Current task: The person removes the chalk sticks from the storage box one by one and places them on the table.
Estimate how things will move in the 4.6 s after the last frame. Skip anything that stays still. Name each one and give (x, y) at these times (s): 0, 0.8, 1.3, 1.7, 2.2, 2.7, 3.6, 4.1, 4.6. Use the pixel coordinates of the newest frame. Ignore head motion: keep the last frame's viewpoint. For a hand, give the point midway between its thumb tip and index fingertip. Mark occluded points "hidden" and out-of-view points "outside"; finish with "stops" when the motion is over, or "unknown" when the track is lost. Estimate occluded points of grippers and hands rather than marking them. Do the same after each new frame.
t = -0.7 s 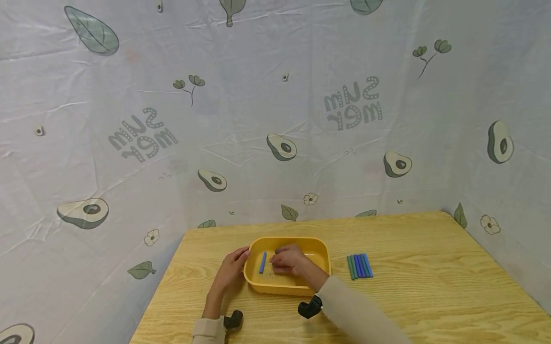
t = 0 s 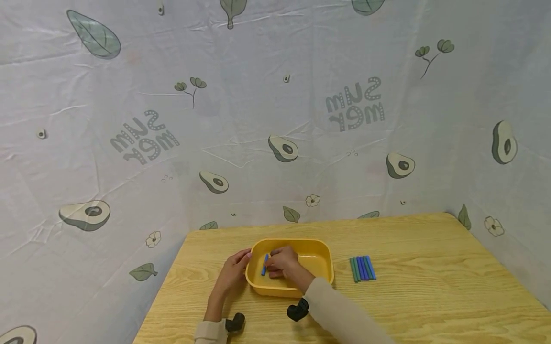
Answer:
light blue chalk stick: (265, 265) (265, 265) (266, 264) (268, 264) (272, 261) (279, 256) (289, 256) (294, 254) (300, 254)
right hand: (273, 258) (270, 263) (270, 262) (272, 261) (275, 258) (282, 255) (293, 253) (298, 251) (304, 249)

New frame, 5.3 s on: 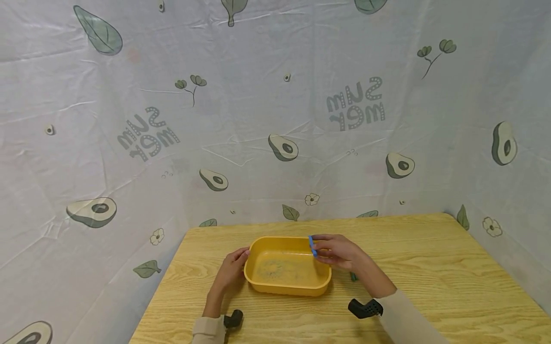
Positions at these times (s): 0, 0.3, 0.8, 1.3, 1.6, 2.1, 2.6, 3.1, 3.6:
light blue chalk stick: (313, 246) (317, 245) (326, 245) (336, 247) (343, 248) (355, 253) (368, 254) (374, 261) (372, 265)
right hand: (317, 242) (321, 241) (330, 241) (341, 242) (348, 244) (361, 249) (374, 252) (381, 257) (377, 261)

